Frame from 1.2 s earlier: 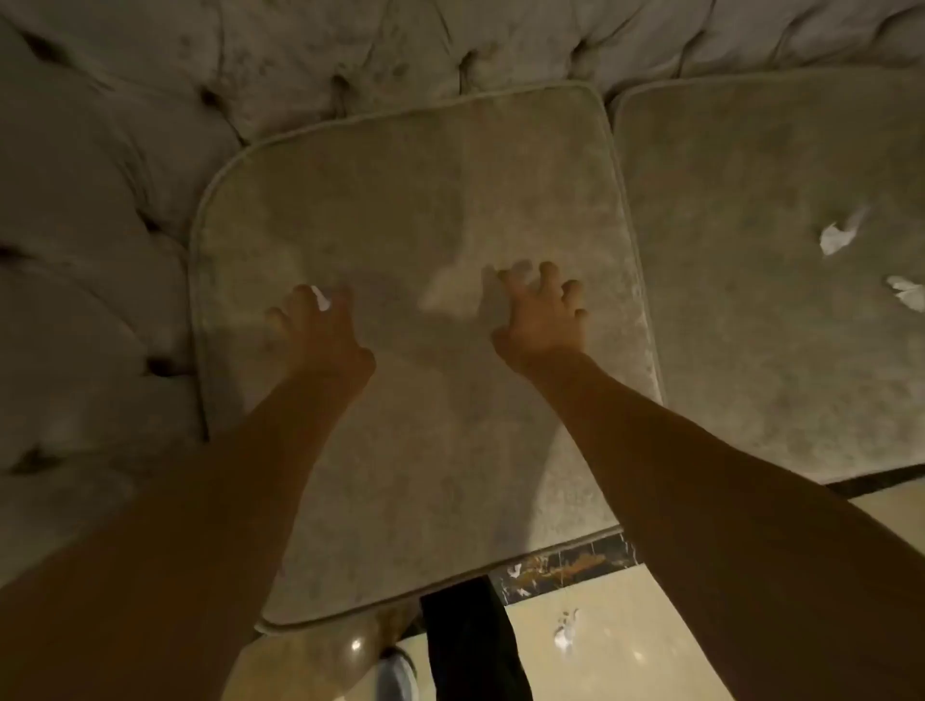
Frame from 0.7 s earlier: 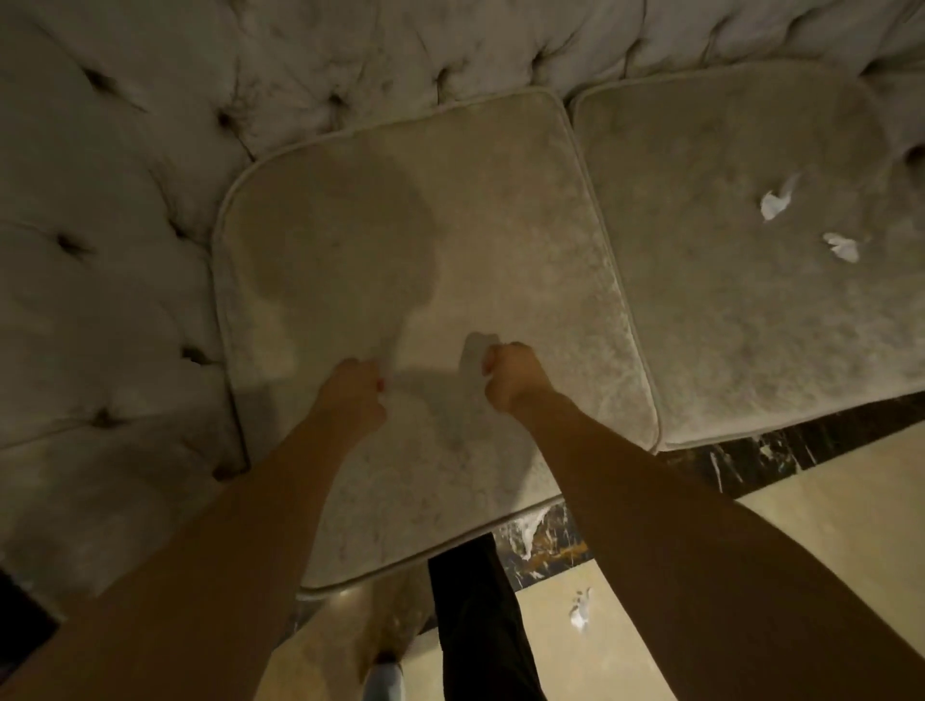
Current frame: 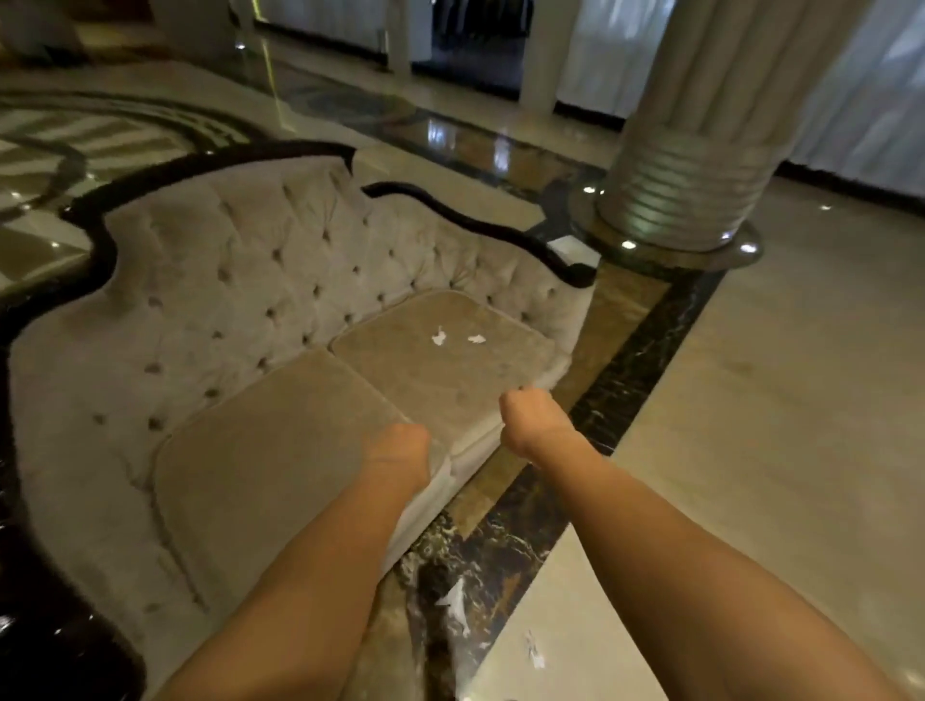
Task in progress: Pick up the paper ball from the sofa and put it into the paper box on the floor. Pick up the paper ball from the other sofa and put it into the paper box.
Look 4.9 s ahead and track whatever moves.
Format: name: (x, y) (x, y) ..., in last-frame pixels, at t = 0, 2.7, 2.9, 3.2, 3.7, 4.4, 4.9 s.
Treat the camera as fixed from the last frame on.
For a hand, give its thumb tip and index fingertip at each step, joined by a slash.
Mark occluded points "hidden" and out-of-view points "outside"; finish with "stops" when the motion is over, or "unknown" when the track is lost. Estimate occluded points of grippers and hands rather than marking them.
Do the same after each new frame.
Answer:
right hand: (514, 422)/(511, 421) (606, 194)/(604, 196) (599, 215)/(597, 215) (595, 231)/(591, 230) (598, 192)/(597, 193) (623, 79)/(612, 78) (668, 77)/(651, 81)

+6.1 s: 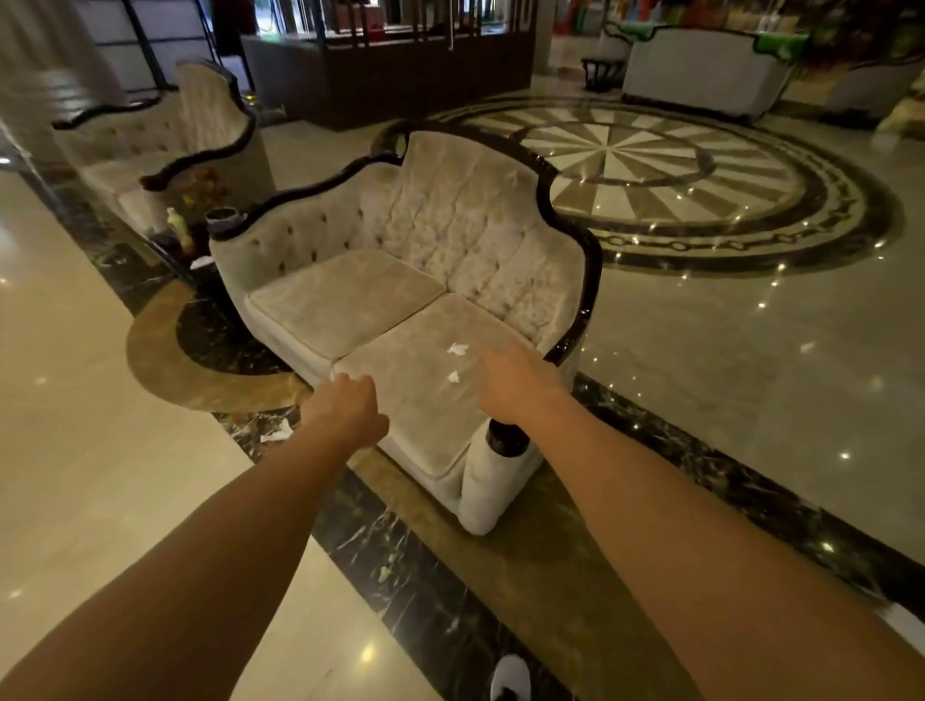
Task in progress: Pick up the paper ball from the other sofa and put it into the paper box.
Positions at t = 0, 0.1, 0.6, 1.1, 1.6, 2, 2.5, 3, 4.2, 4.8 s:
white paper ball with a tail: (458, 348) (458, 348) (458, 348) (458, 348) (458, 348) (462, 359) (455, 313) (482, 277) hidden hidden
left hand: (383, 416)/(364, 399) (377, 408)/(361, 392) (410, 310)/(399, 301) (411, 294)/(409, 292) (445, 337)/(453, 331) (454, 363)/(465, 357) (441, 317)/(454, 313) (455, 291)/(471, 283) (921, 587)/outside outside
right hand: (489, 385)/(486, 362) (479, 374)/(477, 356) (441, 297)/(442, 288) (451, 300)/(461, 302) (445, 350)/(457, 352) (443, 377)/(445, 374) (457, 328)/(460, 328) (479, 297)/(486, 298) outside outside

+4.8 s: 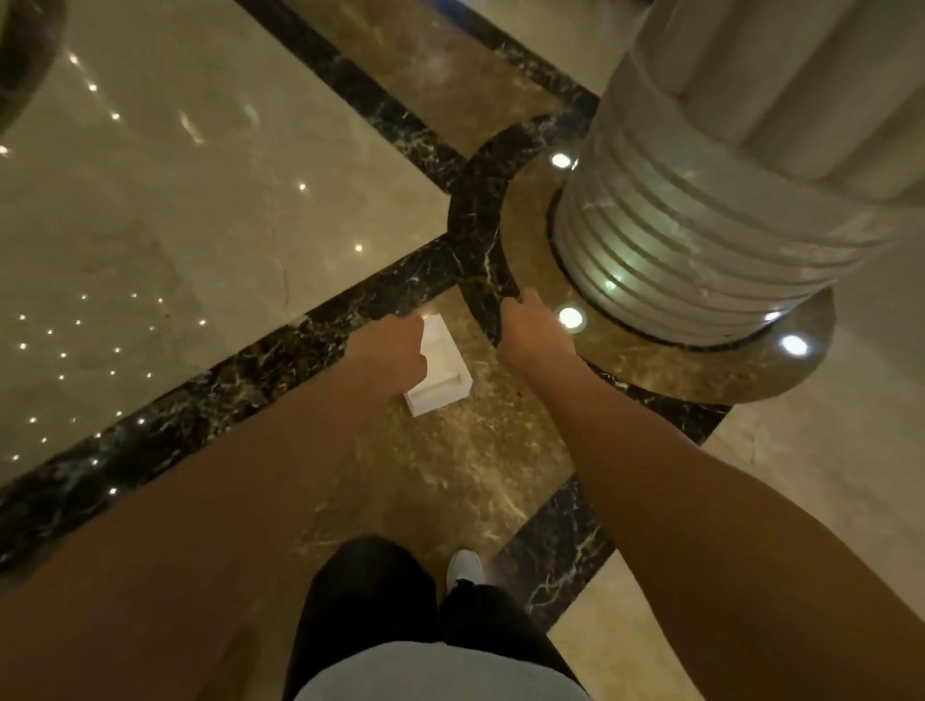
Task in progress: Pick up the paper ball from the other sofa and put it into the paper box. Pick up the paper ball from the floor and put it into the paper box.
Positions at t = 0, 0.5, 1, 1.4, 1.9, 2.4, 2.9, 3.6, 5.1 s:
left hand: (418, 347)/(411, 333) (399, 275)/(398, 272) (417, 290)/(406, 277) (397, 294)/(387, 285) (337, 210)/(327, 203) (202, 256)/(175, 247) outside unknown
right hand: (502, 342)/(507, 317) (433, 278)/(430, 258) (427, 285)/(423, 272) (436, 278)/(433, 257) (380, 191)/(374, 173) (230, 212)/(207, 186) outside unknown

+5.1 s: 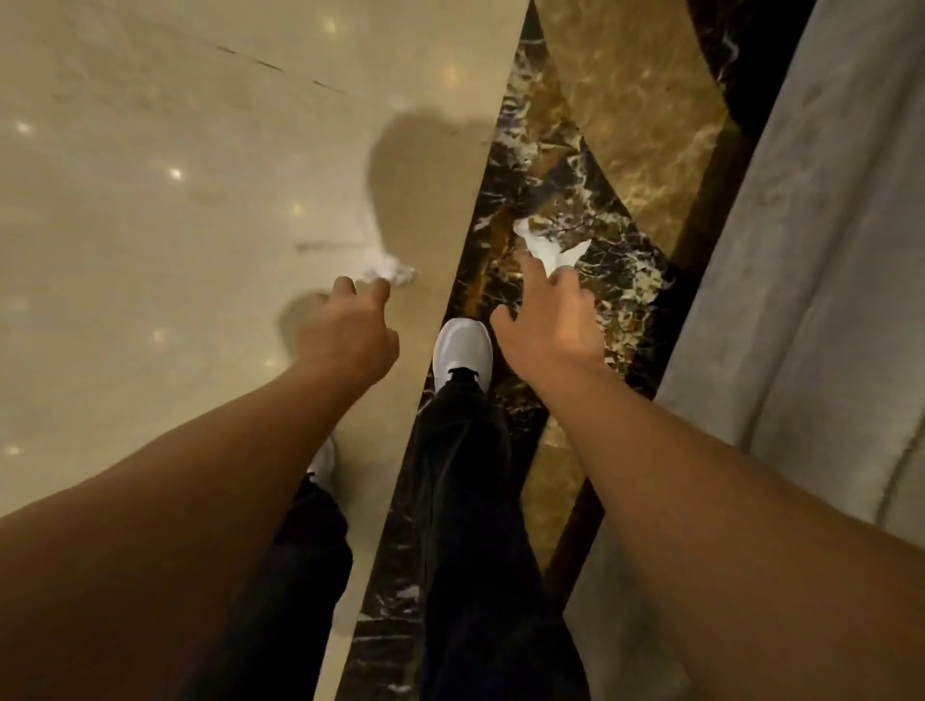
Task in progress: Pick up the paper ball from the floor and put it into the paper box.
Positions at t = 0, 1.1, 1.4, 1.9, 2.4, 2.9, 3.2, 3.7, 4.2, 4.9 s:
small crumpled white paper: (387, 270) hidden hidden hidden hidden outside hidden hidden hidden hidden
large crumpled white paper: (549, 250) (780, 238) hidden hidden outside outside outside outside outside hidden
left hand: (386, 326)/(380, 284) (487, 297)/(524, 259) unknown
right hand: (508, 299)/(529, 254) (772, 347)/(750, 326) unknown

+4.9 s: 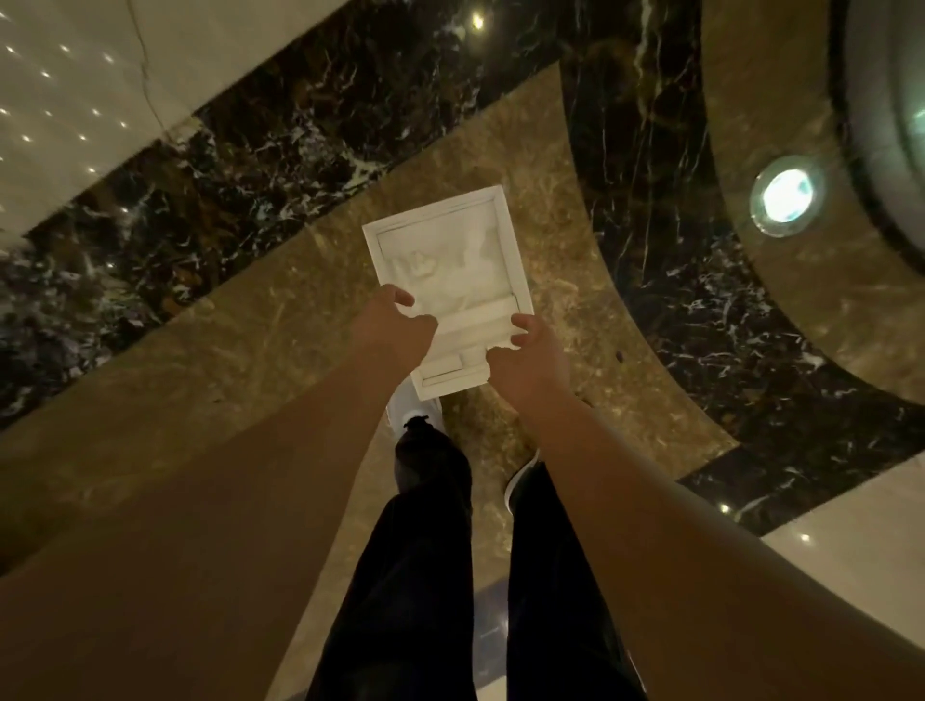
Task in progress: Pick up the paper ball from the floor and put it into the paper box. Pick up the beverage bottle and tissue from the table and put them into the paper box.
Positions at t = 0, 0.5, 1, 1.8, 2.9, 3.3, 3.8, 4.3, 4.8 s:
left hand: (429, 318)/(414, 299) (301, 434)/(300, 419) unknown
right hand: (492, 351)/(511, 318) (415, 409)/(463, 287) unknown

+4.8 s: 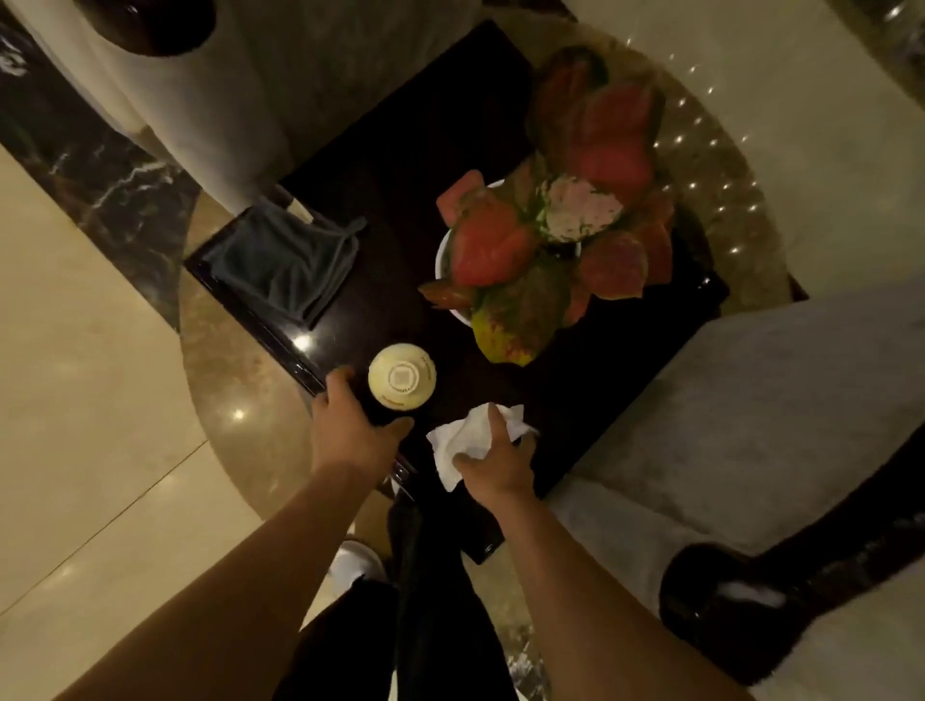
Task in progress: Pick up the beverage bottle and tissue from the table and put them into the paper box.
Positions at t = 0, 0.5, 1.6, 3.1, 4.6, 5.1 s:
yellow beverage bottle: (402, 377) (416, 367) hidden outside hidden hidden
flat white tissue: (471, 438) (467, 457) outside outside hidden outside
left hand: (411, 423)/(360, 371) (431, 408)/(412, 357) unknown
right hand: (455, 455)/(489, 407) (491, 417)/(481, 413) unknown

